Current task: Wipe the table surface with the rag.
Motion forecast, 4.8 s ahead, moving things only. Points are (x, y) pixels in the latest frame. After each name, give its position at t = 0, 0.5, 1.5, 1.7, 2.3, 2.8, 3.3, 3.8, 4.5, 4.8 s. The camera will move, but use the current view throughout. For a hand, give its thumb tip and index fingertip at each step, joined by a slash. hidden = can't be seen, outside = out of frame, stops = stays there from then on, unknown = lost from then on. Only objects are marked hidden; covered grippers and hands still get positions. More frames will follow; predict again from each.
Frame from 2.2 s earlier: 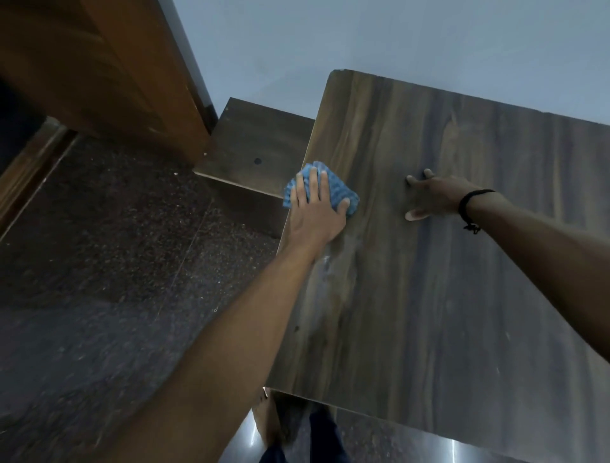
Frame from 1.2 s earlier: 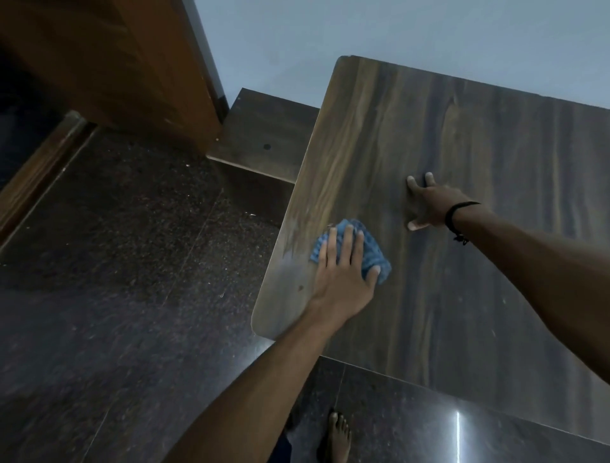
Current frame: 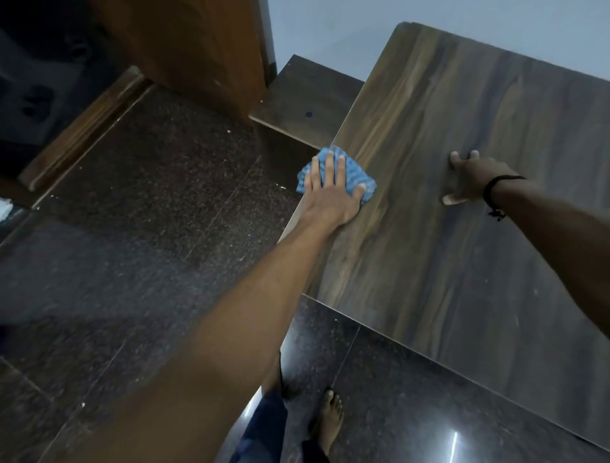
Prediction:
blue checked rag: (336, 176) (325, 186) (321, 210) (299, 266) (356, 308) (378, 245) (391, 211) (422, 96) (433, 33) (415, 27)
left hand: (361, 183)/(337, 157) (350, 193)/(324, 167) (348, 219)/(324, 190) (326, 279)/(299, 245) (386, 327)/(363, 283) (409, 261)/(382, 225) (419, 219)/(393, 188) (446, 100)/(424, 80) (457, 34)/(436, 19) (443, 24)/(415, 13)
right hand: (437, 204)/(453, 150) (427, 233)/(445, 177) (428, 233)/(445, 175) (428, 233)/(446, 174) (429, 232)/(446, 176) (428, 234)/(446, 178) (454, 221)/(446, 177) (480, 188)/(487, 123) (485, 191)/(494, 118) (485, 191)/(492, 121)

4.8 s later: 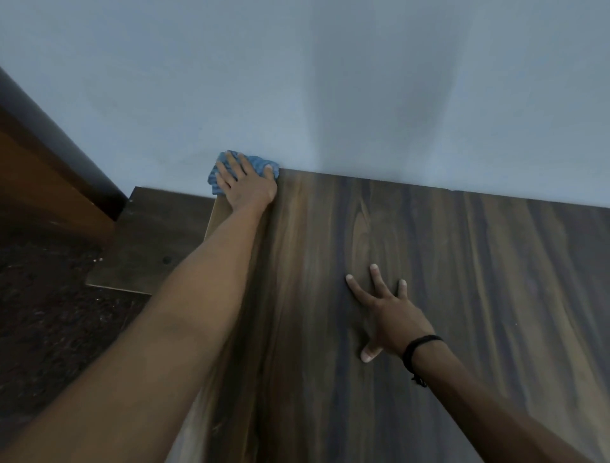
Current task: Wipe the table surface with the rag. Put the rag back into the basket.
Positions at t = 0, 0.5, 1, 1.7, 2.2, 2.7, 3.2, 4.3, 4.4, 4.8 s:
blue checked rag: (242, 172) (286, 201) (266, 379) outside (541, 462) hidden hidden hidden hidden hidden
left hand: (269, 166)/(239, 156) (310, 206)/(283, 186) (292, 387)/(260, 349) outside/(230, 459) (465, 433)/(471, 444) unknown
right hand: (367, 360)/(348, 273) (367, 361)/(348, 275) (328, 381)/(322, 360) outside outside/(594, 366) unknown

